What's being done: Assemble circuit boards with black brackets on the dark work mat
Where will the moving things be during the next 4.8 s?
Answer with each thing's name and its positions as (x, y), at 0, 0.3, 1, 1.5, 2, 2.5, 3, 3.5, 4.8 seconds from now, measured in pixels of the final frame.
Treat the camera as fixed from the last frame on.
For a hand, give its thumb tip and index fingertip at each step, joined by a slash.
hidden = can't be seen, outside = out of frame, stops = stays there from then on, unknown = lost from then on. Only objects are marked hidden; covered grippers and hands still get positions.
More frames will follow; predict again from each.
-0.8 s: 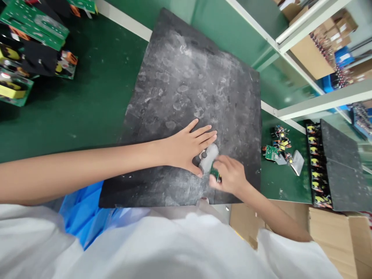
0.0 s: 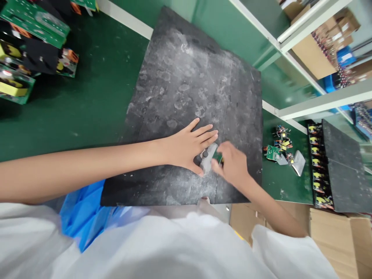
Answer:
small green circuit board: (220, 160) (216, 159) (209, 180) (223, 152) (213, 182) (228, 148) (220, 170) (234, 168) (224, 156)
grey round disc: (208, 157) (208, 157) (208, 157) (208, 157) (208, 157) (208, 157) (212, 142) (212, 142) (207, 158)
left hand: (203, 173)/(218, 137) (203, 174)/(217, 137) (203, 173)/(217, 138) (203, 174)/(217, 138) (202, 174)/(216, 137) (203, 174)/(216, 137) (203, 161)/(210, 122) (208, 155)/(212, 122) (200, 172)/(216, 138)
right hand: (212, 162)/(214, 158) (209, 163)/(212, 160) (209, 168)/(211, 164) (215, 163)/(216, 159) (213, 170)/(215, 165) (220, 156)/(222, 153) (217, 168)/(219, 164) (230, 172)/(232, 164) (220, 152)/(223, 149)

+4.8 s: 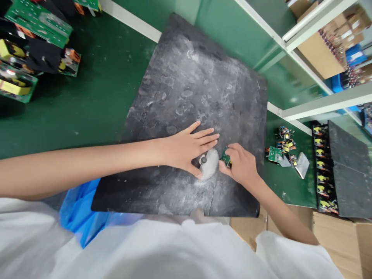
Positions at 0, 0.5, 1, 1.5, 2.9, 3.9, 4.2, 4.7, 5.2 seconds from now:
small green circuit board: (226, 160) (230, 179) (265, 185) (281, 171) (227, 171) (217, 188) (217, 182) (214, 187) (220, 172)
grey round disc: (209, 164) (208, 162) (207, 161) (216, 160) (214, 167) stops
right hand: (221, 156)/(225, 152) (228, 182)/(229, 175) (281, 194)/(273, 181) (300, 179)/(287, 170) (219, 175)/(223, 171) (215, 180)/(218, 175) (215, 176)/(217, 172) (213, 176)/(215, 172) (215, 168)/(217, 163)

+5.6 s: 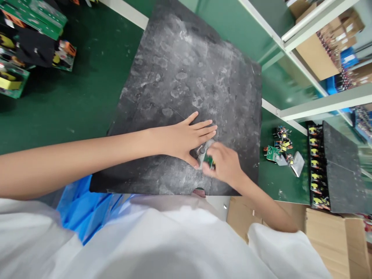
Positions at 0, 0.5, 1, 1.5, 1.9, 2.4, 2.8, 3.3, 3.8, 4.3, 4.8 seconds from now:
small green circuit board: (209, 161) (207, 162) (212, 150) (210, 153) (219, 143) (210, 171) (220, 148) (219, 163) (212, 179) (222, 158) (217, 157)
right hand: (205, 158)/(208, 156) (205, 154)/(209, 151) (206, 147)/(210, 145) (204, 149)/(208, 146) (211, 147)/(215, 144) (208, 165)/(210, 161) (212, 156)/(214, 153) (213, 163)/(215, 160) (211, 168)/(214, 165) (213, 160)/(215, 157) (208, 159)/(211, 157)

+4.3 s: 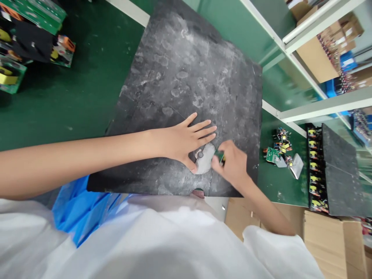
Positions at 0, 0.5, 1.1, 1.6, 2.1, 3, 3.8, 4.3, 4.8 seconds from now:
small green circuit board: (222, 158) (217, 157) (215, 158) (205, 177) (222, 149) (222, 156) (209, 178) (209, 170) (218, 154)
right hand: (213, 160)/(215, 158) (208, 159)/(211, 157) (207, 159)/(210, 156) (203, 166)/(207, 162) (211, 157)/(214, 157) (213, 161)/(215, 160) (208, 169)/(210, 166) (204, 165)/(207, 161) (208, 159)/(210, 158)

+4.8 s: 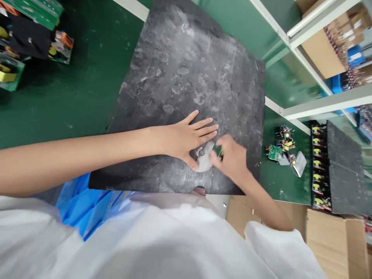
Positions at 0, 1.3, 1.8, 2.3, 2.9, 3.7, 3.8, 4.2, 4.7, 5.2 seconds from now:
green circuit board with black bracket: hidden hidden outside outside hidden (280, 77) (279, 61) (285, 58) (360, 57) (309, 77)
left hand: (197, 166)/(217, 137) (197, 175)/(218, 136) (33, 22)/(11, 27) (9, 20)/outside unknown

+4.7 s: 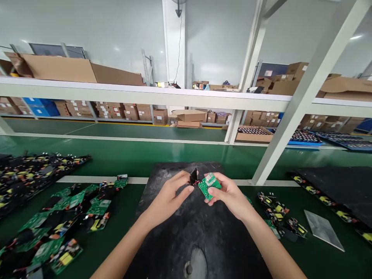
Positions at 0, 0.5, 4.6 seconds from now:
green circuit board with black bracket: (209, 185) (203, 194) (219, 204)
left hand: (194, 186)/(197, 188) (194, 199)/(202, 187) (204, 221)/(201, 204)
right hand: (208, 189)/(203, 179) (199, 198)/(194, 186) (211, 196)/(204, 197)

